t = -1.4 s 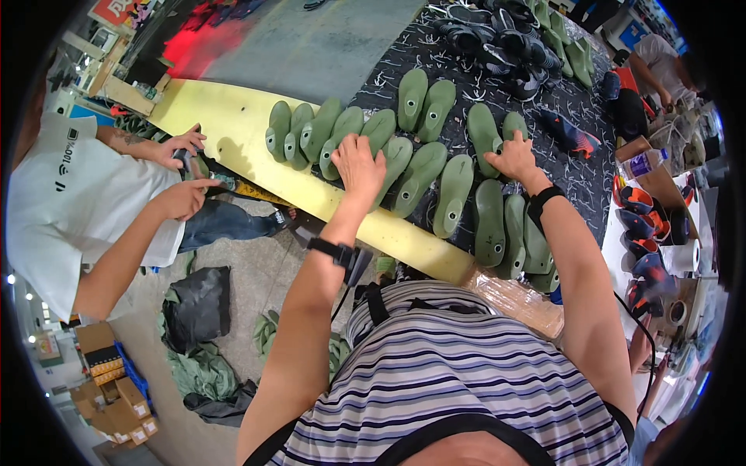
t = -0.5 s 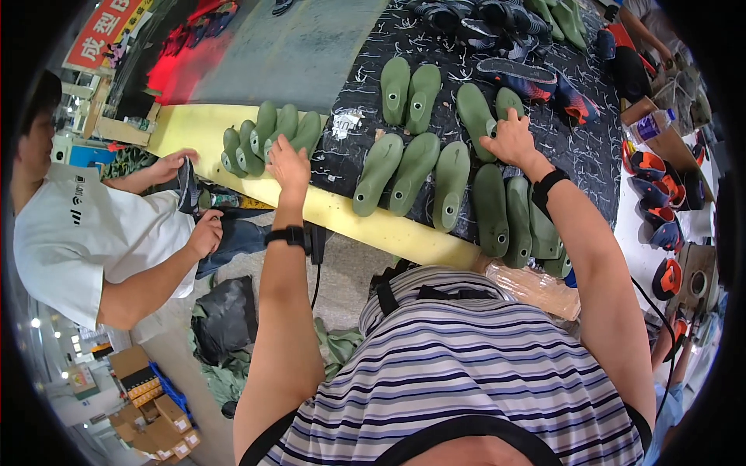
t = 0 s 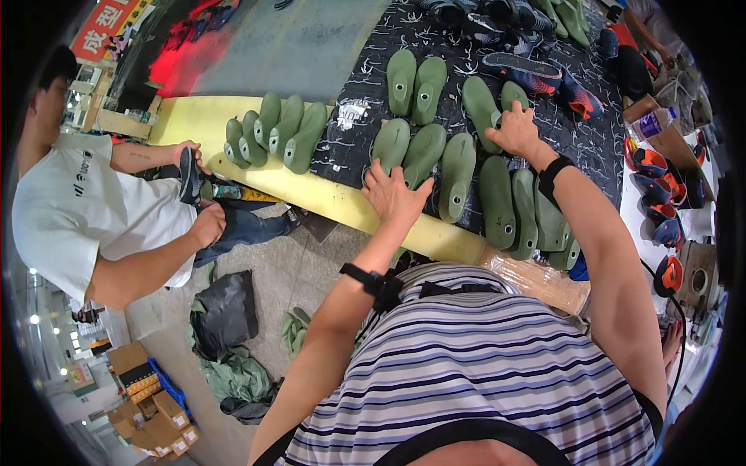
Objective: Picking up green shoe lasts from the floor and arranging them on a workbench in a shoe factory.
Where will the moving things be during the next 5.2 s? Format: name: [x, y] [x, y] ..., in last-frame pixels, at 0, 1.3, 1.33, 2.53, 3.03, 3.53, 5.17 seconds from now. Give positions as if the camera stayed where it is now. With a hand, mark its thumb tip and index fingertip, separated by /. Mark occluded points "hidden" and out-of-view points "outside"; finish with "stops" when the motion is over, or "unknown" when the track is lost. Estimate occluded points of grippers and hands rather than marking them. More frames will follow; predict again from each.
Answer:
green shoe last: [386, 155] [319, 149] stops
green shoe last: [421, 158] [349, 145] stops
green shoe last: [456, 177] [414, 161] [405, 158] [377, 152] stops
green shoe last: [401, 82] [401, 82] [401, 82] [401, 82] [400, 71] [353, 72] [355, 77]
green shoe last: [428, 90] [428, 90] [428, 90] [428, 90] [430, 78] [379, 79] [381, 84]
green shoe last: [481, 112] [481, 112] [481, 112] [481, 112] [481, 112] [480, 111] [421, 92]
green shoe last: [514, 103] [514, 103] [514, 103] [514, 103] [514, 103] [516, 107] [453, 97]
green shoe last: [497, 202] [497, 202] [497, 202] [497, 202] [497, 202] [497, 202] [478, 183]
green shoe last: [523, 213] [523, 213] [523, 213] [523, 213] [523, 213] [523, 213] [508, 196]
left hand: [426, 181]/[396, 170] [416, 185]/[412, 156] [407, 182]/[403, 154] [530, 248]/[534, 221] [434, 100]/[413, 94] [380, 92]/[358, 87] [480, 237]/[494, 206]
right hand: [489, 131]/[508, 125] [486, 131]/[502, 123] [486, 132]/[502, 123] [486, 132]/[507, 126] [489, 135]/[507, 125] [488, 136]/[506, 127] [490, 237]/[510, 218]

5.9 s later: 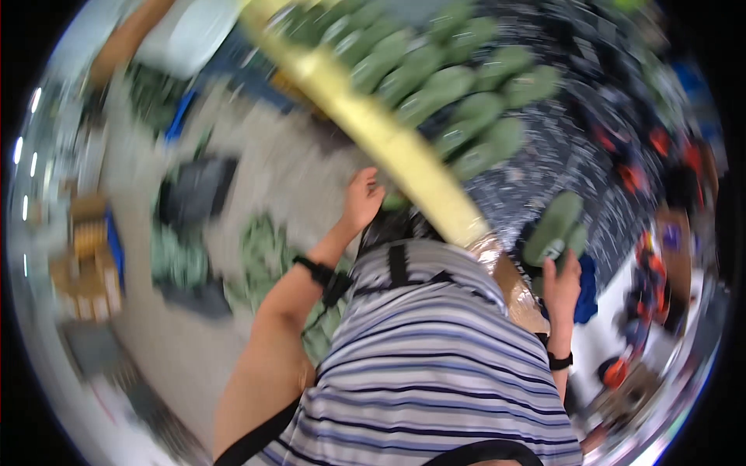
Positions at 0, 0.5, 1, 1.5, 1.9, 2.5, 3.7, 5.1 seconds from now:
green shoe last: [552, 228] [522, 175] stops
green shoe last: [574, 245] [539, 201] stops
green shoe last: hidden hidden hidden hidden hidden hidden [331, 301] [340, 289]
left hand: [379, 194]/[373, 177] [363, 323]/[362, 322] [348, 349]/[348, 347] [366, 336]/[366, 333] [343, 294]/[336, 287] [341, 276]/[335, 274] [322, 300]/[319, 308] [335, 288]/[342, 290]
right hand: [549, 263]/[570, 249] [554, 188]/[564, 174] [333, 270]/[327, 258] [338, 264]/[340, 258] [331, 270]/[334, 266] [344, 267]/[354, 266] [337, 263]/[346, 267] [347, 269]/[354, 275]

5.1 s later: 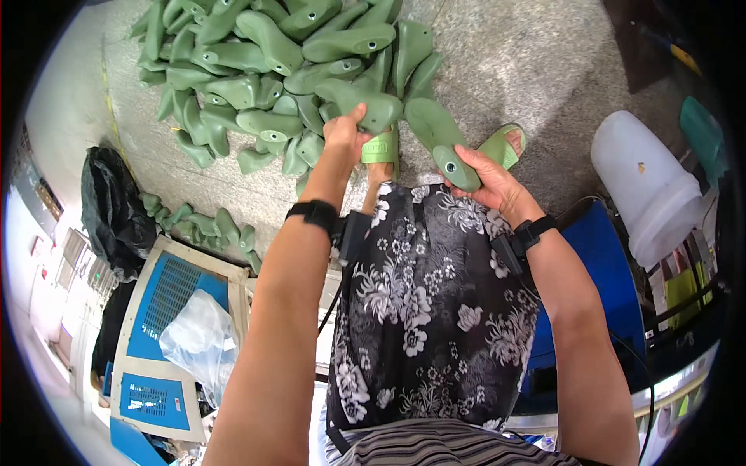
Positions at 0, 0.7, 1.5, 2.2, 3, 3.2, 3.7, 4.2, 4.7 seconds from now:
green shoe last: [359, 104] [516, 446] [561, 439] [577, 417] stops
green shoe last: [442, 142] [572, 445] [541, 434] [552, 428] hidden hidden hidden hidden hidden
left hand: [361, 104]/[359, 108] outside/[484, 435] [555, 447]/[569, 436] [577, 419]/[586, 415] [612, 377]/[615, 381] [613, 378]/[614, 381] [611, 382]/[613, 383] [615, 376]/[614, 379] [618, 376]/[617, 378]
right hand: [459, 144]/[443, 155] [568, 457]/[547, 443] [535, 437]/[536, 434] [563, 429]/[566, 420] [581, 411]/[583, 402] [581, 415]/[586, 404] [576, 411]/[581, 402] stops

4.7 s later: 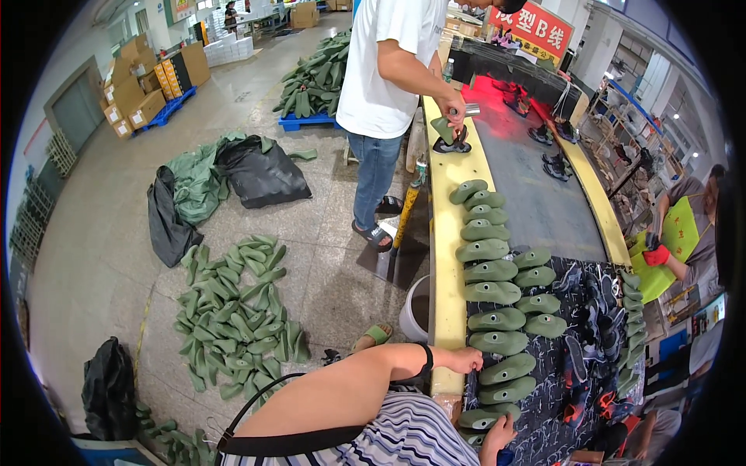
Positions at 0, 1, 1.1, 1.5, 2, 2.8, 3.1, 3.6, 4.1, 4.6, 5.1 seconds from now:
left hand: [470, 368]/[476, 370] [463, 366]/[470, 368] [461, 368]/[469, 368] [462, 368]/[470, 368] [462, 369]/[468, 368] [465, 366]/[465, 360] [468, 369]/[469, 364] [473, 366]/[476, 364] [490, 344]/[494, 325] [488, 339]/[498, 320] [497, 396]/[511, 378]
right hand: [503, 418]/[509, 415] [497, 419]/[504, 418] [495, 419]/[502, 417] [495, 419]/[502, 417] [494, 420]/[502, 418] [495, 420]/[494, 418] [496, 420]/[493, 419] [500, 431]/[502, 428] stops

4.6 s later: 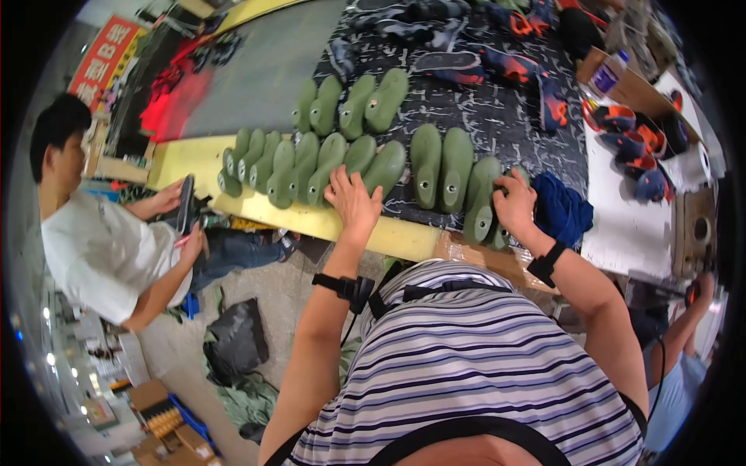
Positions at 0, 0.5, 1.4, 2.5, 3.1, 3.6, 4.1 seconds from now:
green shoe last: hidden hidden hidden [375, 356] [379, 354] [345, 357] [309, 358]
green shoe last: hidden hidden hidden [373, 336] [382, 329] [353, 319] [313, 349]
left hand: [378, 190]/[357, 176] [457, 186]/[439, 164] [363, 301]/[356, 300] [377, 349]/[385, 349] [375, 351]/[383, 351] [345, 358]/[350, 355] [314, 368]/[314, 361]
right hand: [500, 192]/[497, 185] [501, 191]/[498, 185] [512, 167]/[510, 153] [372, 324]/[370, 324] [378, 320]/[374, 321] [347, 325]/[357, 315] [298, 351]/[305, 349]

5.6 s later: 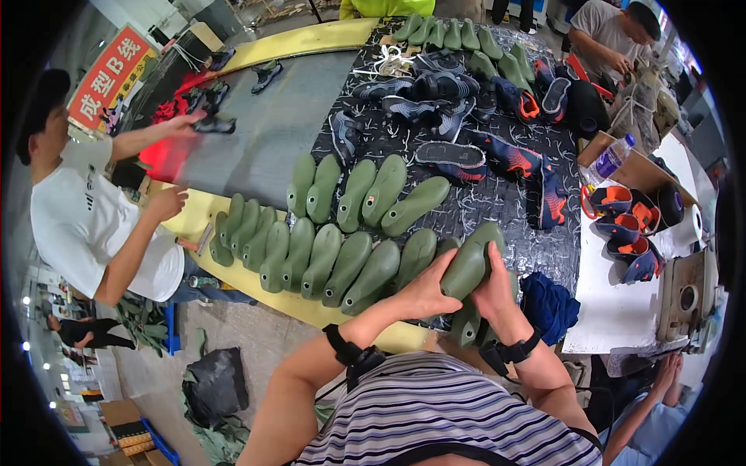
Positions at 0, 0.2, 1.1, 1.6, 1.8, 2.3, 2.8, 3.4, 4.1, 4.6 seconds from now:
green shoe last: [444, 252] [444, 252] [444, 252] [444, 252] [444, 252] [444, 252] [444, 252] [443, 276] [493, 125] hidden
green shoe last: [498, 314] [498, 314] [498, 314] [498, 314] [498, 314] [496, 315] [526, 117] hidden hidden hidden
green shoe last: [471, 262] [460, 299] [478, 69] hidden hidden hidden hidden hidden hidden hidden
left hand: [462, 303]/[456, 243] [422, 323]/[452, 278] [447, 313]/[452, 296] [446, 308]/[451, 294] [443, 305]/[450, 291] [440, 305]/[449, 290] [444, 298]/[437, 272] [425, 284]/[430, 268] [422, 284]/[424, 271] [424, 287]/[426, 273]
right hand: [493, 243]/[472, 244] [477, 288]/[471, 288] [493, 77]/[481, 81] [514, 166]/[510, 172] [526, 267]/[530, 261] [499, 289]/[509, 279] [561, 140]/[549, 140] [442, 251]/[456, 233] [534, 146]/[525, 145] [388, 160]/[395, 144]

